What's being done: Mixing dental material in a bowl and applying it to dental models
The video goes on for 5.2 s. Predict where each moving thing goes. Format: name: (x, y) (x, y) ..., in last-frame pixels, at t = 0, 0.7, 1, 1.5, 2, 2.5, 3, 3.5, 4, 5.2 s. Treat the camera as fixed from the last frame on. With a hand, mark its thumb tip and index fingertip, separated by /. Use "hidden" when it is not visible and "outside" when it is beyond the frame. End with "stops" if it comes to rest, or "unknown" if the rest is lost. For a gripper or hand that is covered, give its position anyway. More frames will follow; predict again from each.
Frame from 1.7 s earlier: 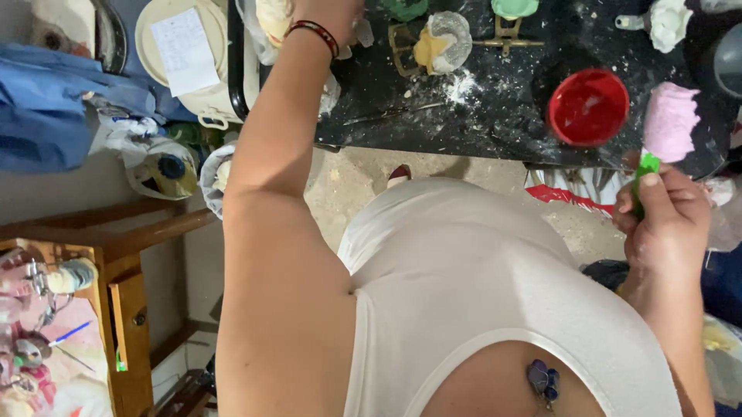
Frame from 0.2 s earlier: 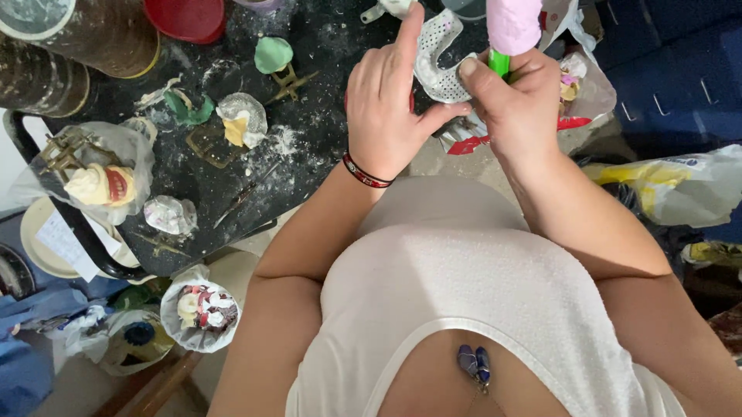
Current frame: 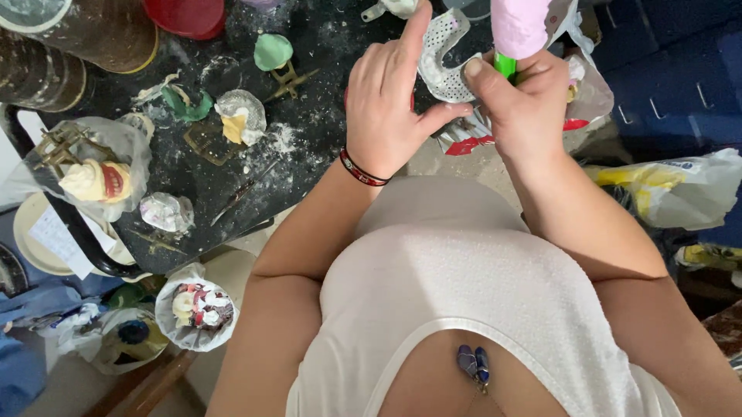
green plastic spatula: (506, 64) (481, 70) (471, 94) (449, 77) (436, 76) (425, 86) (426, 80) (445, 77) (485, 49) (426, 99)
perforated metal impression tray: (442, 58) (437, 64) (432, 71) (418, 69) (423, 73) (415, 89) (423, 111) (413, 110) (406, 97) (375, 73)
left hand: (479, 110)/(420, 7) (474, 108)/(414, 19) (456, 110)/(412, 31) (433, 107)/(398, 31) (442, 113)/(393, 32) (438, 134)/(394, 46) (449, 162)/(418, 64) (427, 168)/(398, 66) (434, 148)/(384, 55) (411, 119)/(357, 42)
right hand: (473, 63)/(483, 85) (492, 100)/(495, 59) (474, 117)/(487, 75) (495, 94)/(485, 79) (509, 77)/(480, 54) (504, 76)/(471, 52) (509, 72)/(473, 51) (493, 87)/(474, 55) (553, 57)/(526, 37) (475, 118)/(459, 100)

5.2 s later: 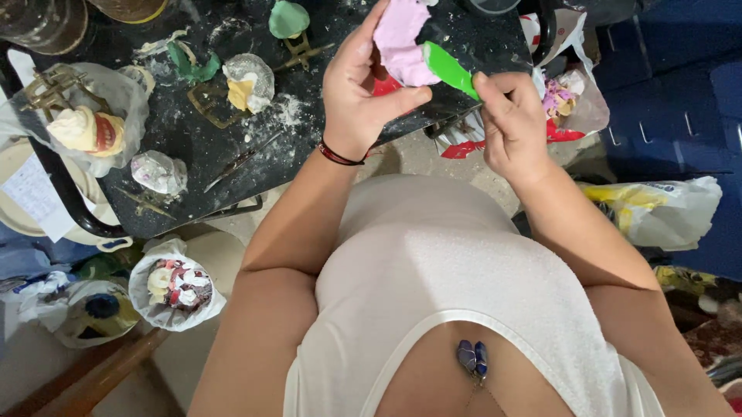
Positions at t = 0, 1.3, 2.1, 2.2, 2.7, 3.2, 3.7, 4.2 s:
green plastic spatula: (452, 72) (478, 66) (454, 77) (442, 89) (433, 88) (412, 88) stops
perforated metal impression tray: (402, 42) (390, 59) (406, 66) (391, 63) (398, 91) (440, 103) (463, 86) (538, 59)
left hand: (432, 94)/(388, 6) (400, 123)/(380, 14) (419, 127)/(397, 24) (408, 121)/(381, 22) (403, 150)/(386, 40) (435, 169)/(448, 57) (453, 147)/(442, 28) (412, 100)/(407, 43)
right hand: (493, 102)/(482, 79) (479, 108)/(470, 79) (462, 112)/(455, 80) (460, 105)/(447, 82) (420, 97)/(414, 67) (448, 171)/(536, 38) (457, 151)/(557, 30) (567, 104)/(581, 16)

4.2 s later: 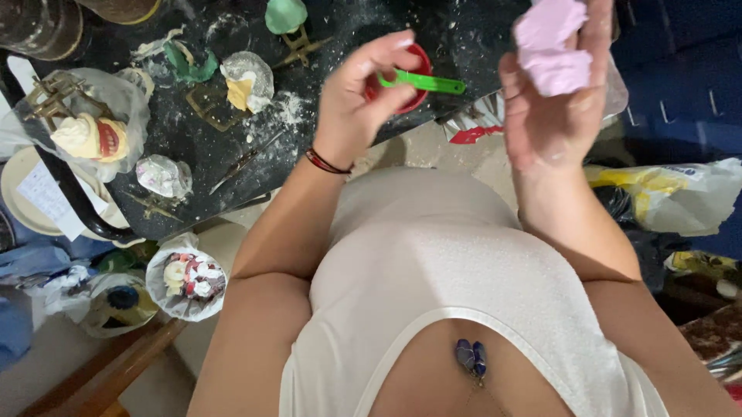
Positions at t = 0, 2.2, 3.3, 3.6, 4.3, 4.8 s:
perforated metal impression tray: (551, 46) (570, 57) (596, 37) outside outside outside
right hand: (581, 98)/outside (613, 79)/(592, 21) (627, 70)/(621, 14) (595, 12)/outside (465, 26)/outside (458, 33)/outside

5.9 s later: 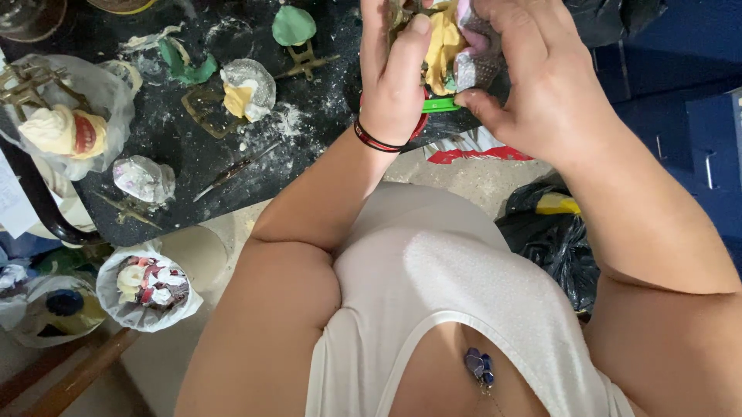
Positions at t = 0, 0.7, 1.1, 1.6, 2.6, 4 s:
perforated metal impression tray: (477, 49) (487, 37) (480, 71) (471, 51) (491, 49) (529, 39)
yellow and green dental model on brass articulator: (439, 46) (433, 41) (430, 38) (457, 74) (450, 57) (459, 67)
right hand: (468, 98)/(480, 6) (473, 100)/outside (489, 123)/(539, 28) (504, 116)/(572, 49) (480, 165)/(595, 83) (520, 172)/(565, 93)

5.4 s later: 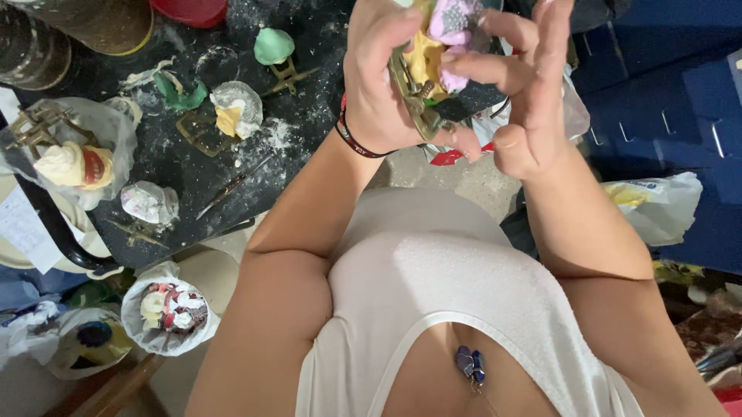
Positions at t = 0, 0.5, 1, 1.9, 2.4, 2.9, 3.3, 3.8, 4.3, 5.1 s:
perforated metal impression tray: (457, 30) (461, 42) (473, 39) (460, 29) (463, 36) (457, 51) (448, 77) (405, 92) (453, 46) (478, 42)
yellow and green dental model on brass articulator: (420, 70) (412, 60) (428, 61) (414, 66) (431, 79) (417, 73) (398, 72) (400, 59) (421, 62) (417, 61)
left hand: (473, 154)/(407, 13) (458, 130)/outside (441, 81)/(375, 4) (443, 109)/(346, 8) (478, 155)/(412, 38) (455, 136)/(404, 53) (403, 130)/outside (332, 21)/(428, 34) (339, 11)/(384, 4) (441, 66)/(373, 34)
right hand: (510, 141)/(575, 5) (490, 170)/(551, 90) (493, 184)/(583, 95) (457, 189)/(517, 76) (475, 191)/(441, 92) (669, 105)/(653, 4) (654, 114)/(610, 8) (634, 131)/(577, 37) (656, 145)/(609, 34) (430, 188)/(525, 82)

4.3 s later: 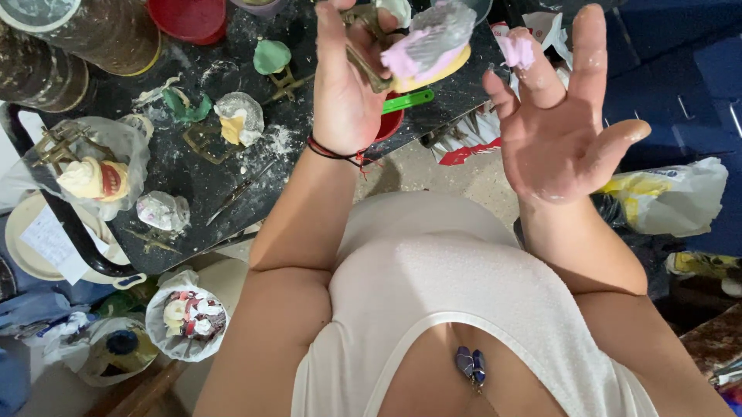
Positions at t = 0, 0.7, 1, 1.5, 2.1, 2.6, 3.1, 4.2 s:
perforated metal impression tray: (430, 43) (452, 37) (444, 38) (432, 45) (128, 198) (181, 171) (178, 162) (178, 162)
yellow and green dental model on brass articulator: (392, 60) (387, 59) (377, 60) (366, 72) (86, 243) (139, 183) hidden (154, 165)
left hand: (316, 18)/(360, 9) (416, 63)/(350, 38) (420, 64)/(348, 41) (404, 79)/(322, 50) (139, 219)/(59, 238) (177, 184)/(139, 154) unknown
right hand: (641, 127)/(590, 19) (420, 184)/(503, 73) (391, 170)/(470, 73) (461, 180)/(554, 81) (402, 134)/(405, 80) (402, 132)/(409, 88) (408, 135)/(417, 93) (413, 164)/(404, 168)

